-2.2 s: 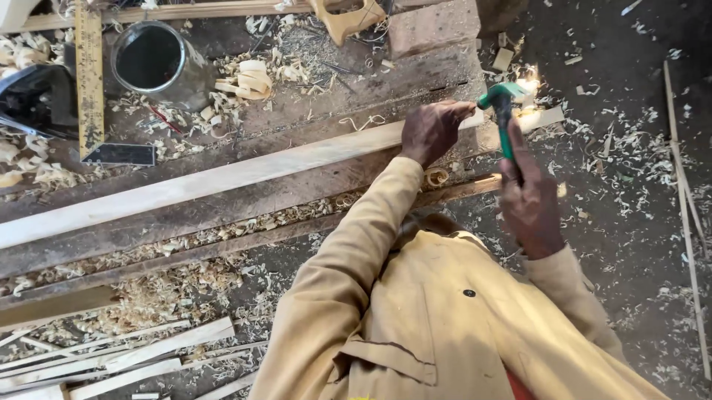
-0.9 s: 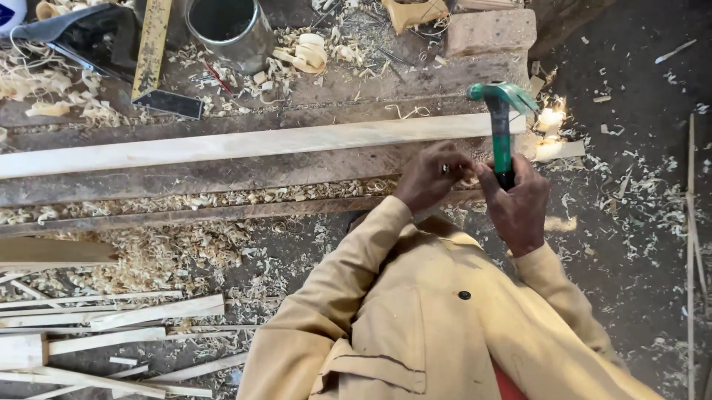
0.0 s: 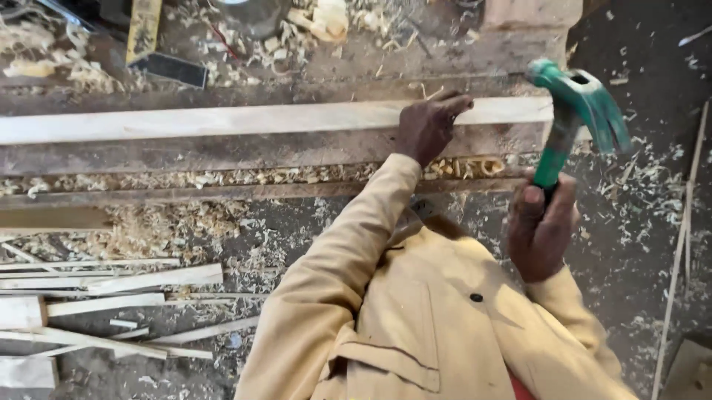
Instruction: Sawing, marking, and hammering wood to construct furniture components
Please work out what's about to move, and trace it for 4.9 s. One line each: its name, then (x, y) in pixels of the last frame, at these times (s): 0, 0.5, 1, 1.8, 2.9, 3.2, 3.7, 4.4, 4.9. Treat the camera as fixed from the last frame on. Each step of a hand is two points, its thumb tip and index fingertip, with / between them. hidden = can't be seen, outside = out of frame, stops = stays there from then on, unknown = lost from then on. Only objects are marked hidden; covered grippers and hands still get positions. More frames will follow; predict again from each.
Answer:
green claw hammer: (562, 131) (498, 131) (480, 117) (400, 113) (402, 127) (453, 94) (395, 105) (294, 130) (341, 125)
long pale wooden strip: (256, 119) (256, 119) (256, 119) (256, 119) (256, 119) (227, 122) (159, 132) stops
small steel nail: (468, 104) (469, 115) (404, 145) stops
small steel nail: hidden hidden hidden (368, 102) (371, 111) (395, 110) (441, 109) (519, 106) (519, 106)
small steel nail: hidden hidden hidden hidden hidden hidden (392, 156) (281, 118) (297, 115)
left hand: (454, 116)/(472, 105) (462, 116)/(474, 110) (468, 147)/(478, 167) (351, 112)/(354, 112) (350, 126)/(361, 118) (440, 125)/(442, 104) (385, 156)/(391, 150) (274, 119)/(280, 118) (283, 124)/(292, 118)
right hand: (522, 191)/(522, 178) (500, 174)/(508, 184) (463, 167)/(462, 171) (410, 155)/(419, 177) (418, 167)/(432, 175) (436, 149)/(434, 158) (395, 153)/(416, 159) (324, 157)/(340, 162) (361, 160)/(377, 169)

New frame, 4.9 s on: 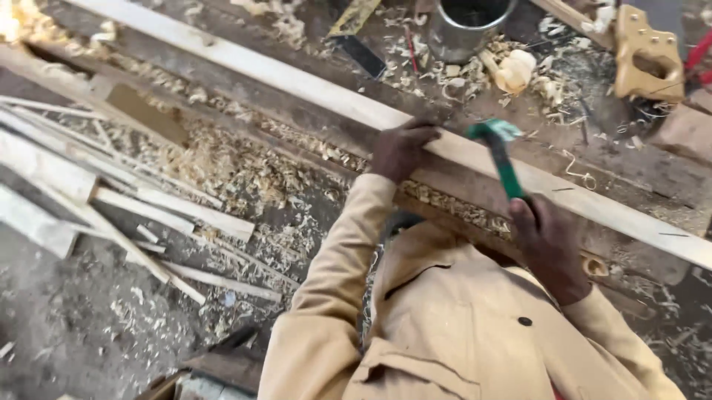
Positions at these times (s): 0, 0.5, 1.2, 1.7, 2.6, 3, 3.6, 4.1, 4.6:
green claw hammer: (502, 161) (572, 180) (570, 237) (444, 143) (414, 118) (429, 104) (404, 116) (351, 118) (321, 108)
long pale wooden strip: (328, 94) (422, 126) (412, 123) (412, 123) (412, 123) (436, 134) (421, 128) stops
small steel nail: (439, 132) (472, 145) (528, 168) stops
small steel nail: hidden hidden (500, 263) (393, 165) (386, 101) (402, 110) (426, 123) stops
left hand: (428, 135)/(439, 133) (551, 199)/(554, 215) (500, 261)/(503, 271) (395, 170)/(391, 173) (372, 96)/(376, 99) (408, 116)/(413, 108) (333, 54)/(333, 57) (298, 64)/(293, 63) (294, 63)/(293, 63)
right hand: (509, 200)/(511, 214) (541, 228)/(551, 243) (517, 270)/(525, 291) (397, 175)/(396, 187) (383, 152)/(387, 163) (416, 146)/(411, 168) (390, 160)/(390, 181) (342, 160)/(351, 185) (313, 149)/(328, 172)

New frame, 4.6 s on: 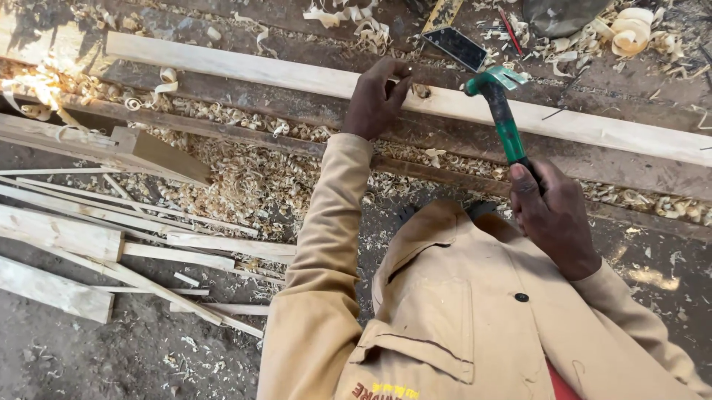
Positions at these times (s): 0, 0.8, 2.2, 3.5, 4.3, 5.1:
green claw hammer: (505, 122) (483, 90) (450, 76) (304, 55) (305, 60) (231, 32)
small steel nail: (408, 76) (420, 85) hidden (412, 86) stops
small steel nail: hidden hidden (420, 148) (288, 55) (300, 55) (328, 77)
left hand: (414, 77)/(411, 77) (417, 82)/(419, 80) (390, 95)/(406, 101) (268, 45)/(272, 50) (281, 57)/(284, 57) (226, 89)/(236, 90)
right hand: (513, 169)/(513, 190) (471, 140)/(473, 146) (449, 127)/(465, 134) (296, 98)/(318, 118) (309, 109)/(330, 129) (226, 86)/(244, 101)

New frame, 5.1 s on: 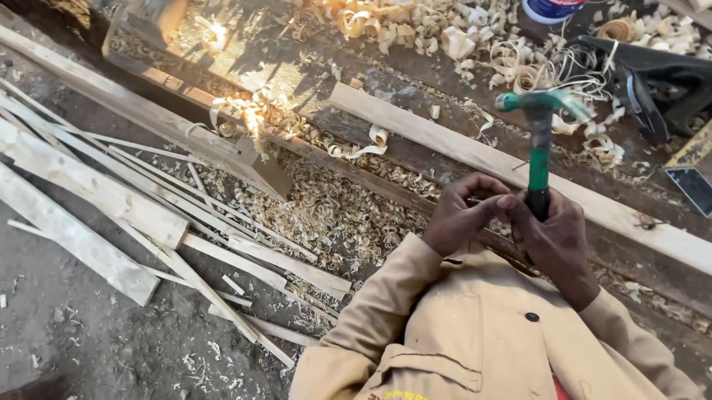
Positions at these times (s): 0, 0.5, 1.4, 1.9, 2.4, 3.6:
green claw hammer: (540, 150) (483, 130) (452, 136) (519, 144) (539, 155) (532, 139)
long pale wooden strip: (684, 250) (684, 250) (684, 250) (668, 248) (660, 238) (660, 238)
small steel nail: (489, 201) (402, 113) (408, 117) (448, 134) (501, 157) (501, 157)
small steel nail: hidden hidden hidden hidden (496, 203) (451, 130)
left hand: (507, 198)/(503, 196) (405, 111)/(408, 114) (400, 118)/(411, 112) (492, 170)/(529, 152) (490, 199)/(486, 208) (437, 137)/(451, 127)
right hand: (509, 195)/(516, 211) (487, 176)/(495, 195) (474, 172)/(480, 191) (499, 192)/(519, 202) (505, 194)/(514, 206) (529, 197)/(516, 196)

